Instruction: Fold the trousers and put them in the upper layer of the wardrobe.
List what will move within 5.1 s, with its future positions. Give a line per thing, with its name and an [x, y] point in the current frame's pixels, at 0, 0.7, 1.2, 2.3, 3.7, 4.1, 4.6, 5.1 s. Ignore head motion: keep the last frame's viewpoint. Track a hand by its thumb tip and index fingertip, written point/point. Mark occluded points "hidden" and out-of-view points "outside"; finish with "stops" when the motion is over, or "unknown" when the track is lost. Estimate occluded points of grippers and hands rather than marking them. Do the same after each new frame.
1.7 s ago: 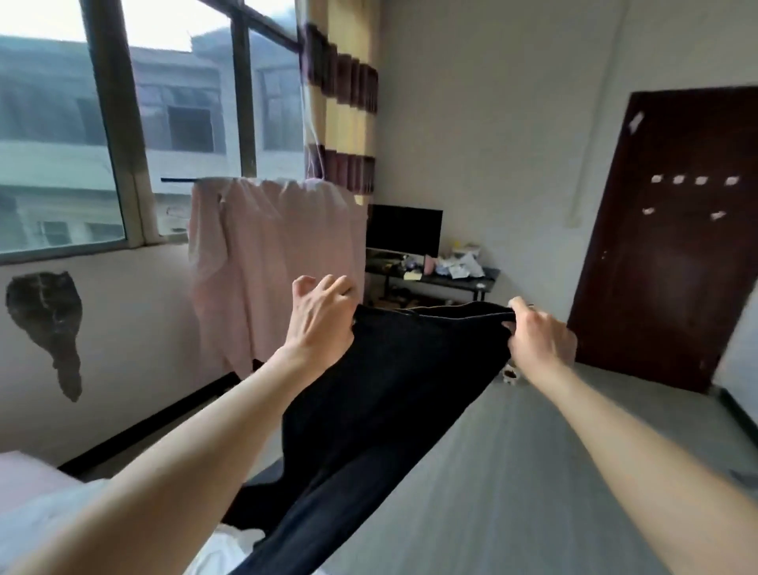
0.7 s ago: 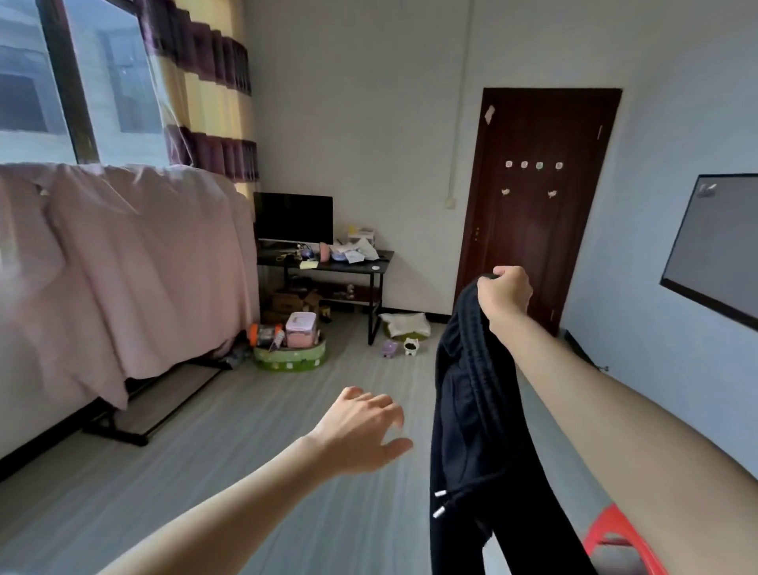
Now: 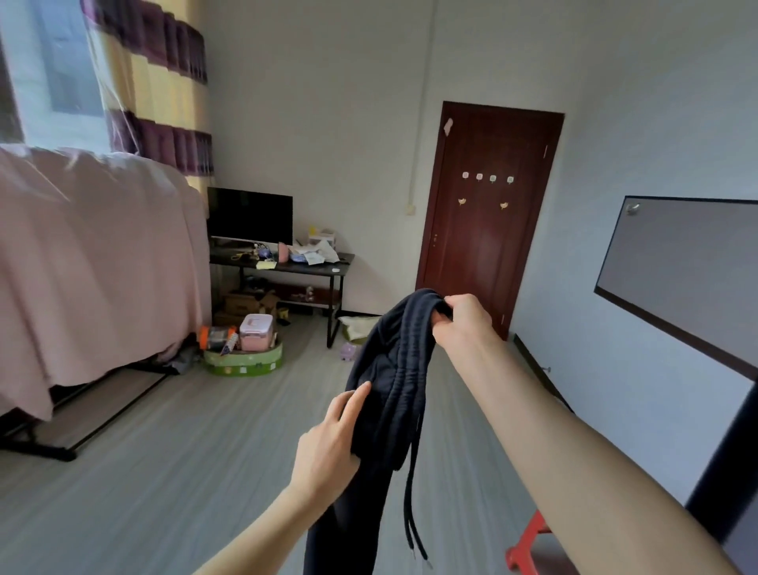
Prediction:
black drawstring trousers: [377, 433] [343, 497] [318, 494] [325, 431] outside outside outside outside
left hand: [346, 444]/[367, 376] [324, 431]/[323, 382] [299, 419]/[302, 402] [309, 328]/[277, 297] outside unknown
right hand: [443, 301]/[440, 298] [423, 346]/[430, 327] [376, 358]/[359, 325] [356, 312]/[376, 278] outside outside outside outside

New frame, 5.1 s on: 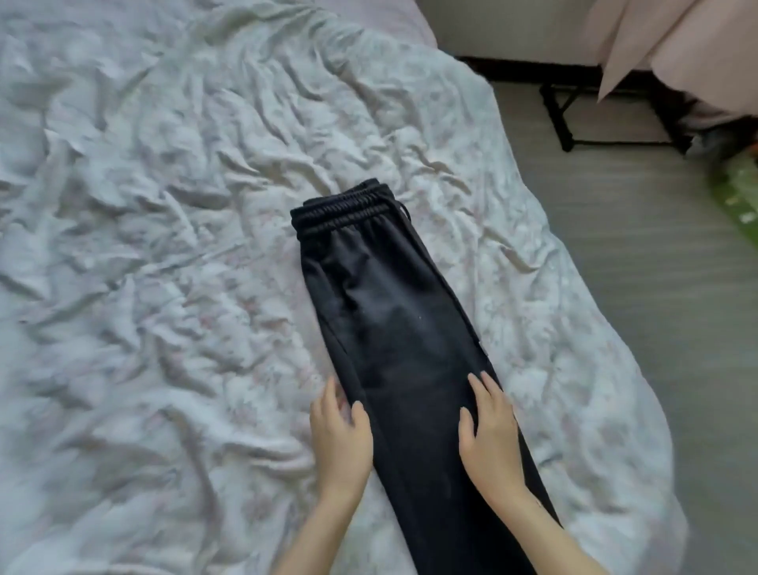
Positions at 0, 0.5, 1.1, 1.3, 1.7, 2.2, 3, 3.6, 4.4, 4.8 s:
black drawstring trousers: [417, 391] [435, 428] [477, 478] [561, 509] [542, 476] [532, 471] [524, 488] [555, 503] [551, 504] [521, 530]
left hand: [354, 403]/[335, 373] [424, 513]/[409, 487] outside outside outside outside outside outside [556, 548]/[575, 514] outside
right hand: [462, 410]/[470, 375] outside outside outside outside outside outside outside outside outside

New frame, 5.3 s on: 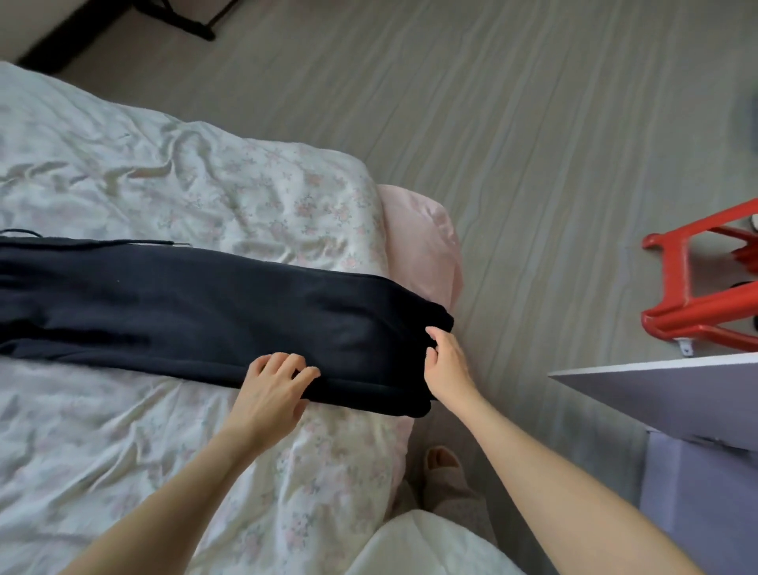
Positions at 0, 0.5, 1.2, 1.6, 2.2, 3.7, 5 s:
black drawstring trousers: [225, 314] [210, 319] [204, 313] [201, 309] [128, 302] [187, 305] [136, 306]
left hand: [295, 422]/[308, 386] [307, 429]/[321, 417] [281, 400]/[282, 367] [111, 364]/[81, 352] outside [96, 315]/[71, 305] outside
right hand: [430, 345]/[427, 324] [413, 309]/[413, 284] [385, 397]/[379, 400] [216, 367]/[202, 335] [82, 312]/[59, 300] [115, 272]/[65, 265] [80, 209]/[58, 209]

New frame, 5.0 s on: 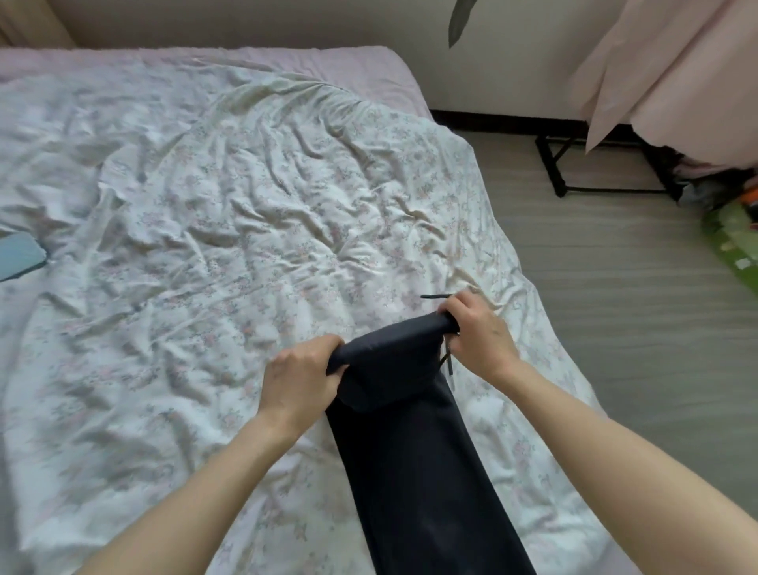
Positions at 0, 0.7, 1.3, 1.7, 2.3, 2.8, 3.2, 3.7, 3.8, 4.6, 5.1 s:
black drawstring trousers: [417, 439] [443, 538] [439, 522] [429, 491] [430, 505] [419, 526] [428, 530] [420, 514] [422, 513] [420, 533] [433, 538]
left hand: [340, 359]/[340, 353] [383, 483]/[386, 474] [384, 450]/[372, 421] [385, 414]/[364, 394] [367, 507]/[379, 456] outside/[434, 482] [425, 497]/[443, 440] outside outside [371, 519]/[365, 472] [388, 469]/[365, 408]
right hand: [455, 328]/[443, 313] [500, 492]/[487, 482] [436, 436]/[427, 398] [430, 389]/[429, 367] [475, 475]/[459, 440] [501, 555]/[500, 537] [522, 565]/[525, 570] outside outside [454, 486]/[470, 470] [489, 503]/[508, 477]

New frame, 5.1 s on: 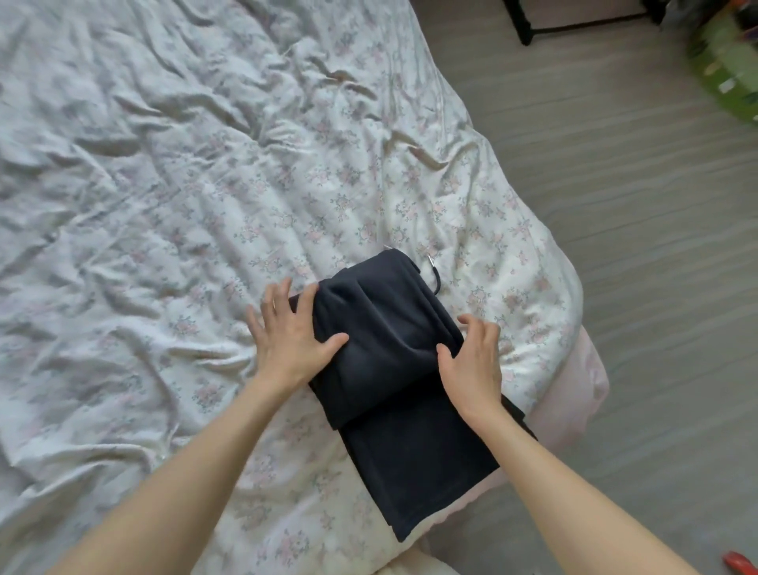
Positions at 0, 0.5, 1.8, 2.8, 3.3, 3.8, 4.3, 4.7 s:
black drawstring trousers: [393, 379] [394, 373] [384, 376] [390, 370] [396, 369] [426, 433] [425, 434] [420, 428]
left hand: [343, 333]/[312, 284] [346, 313]/[336, 300] [313, 313]/[305, 312] [316, 305]/[315, 299] [348, 338]/[347, 326] [413, 454]/[415, 415] [400, 422]/[386, 389] [344, 391]/[324, 402]
right hand: [442, 341]/[458, 317] [429, 330]/[431, 319] [393, 338]/[387, 309] [348, 419]/[339, 389] [429, 353]/[420, 339] [490, 410]/[505, 406] [446, 430]/[478, 375] [474, 405]/[495, 371]

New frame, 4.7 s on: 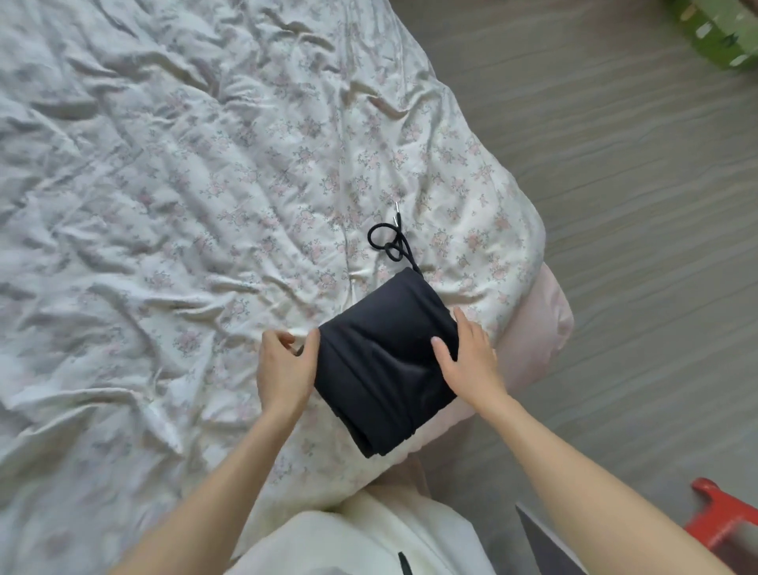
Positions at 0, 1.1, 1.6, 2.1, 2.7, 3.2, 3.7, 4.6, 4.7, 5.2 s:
black drawstring trousers: [385, 358] [387, 362] [385, 362] [389, 352] [657, 544] hidden hidden hidden hidden hidden
left hand: [310, 327]/[294, 339] [352, 441]/[352, 438] [336, 368]/[303, 371] [341, 347]/[282, 334] [622, 448]/[620, 327] unknown
right hand: [436, 336]/[456, 305] [474, 362]/[474, 354] [420, 336]/[436, 285] [427, 323]/[443, 272] outside unknown

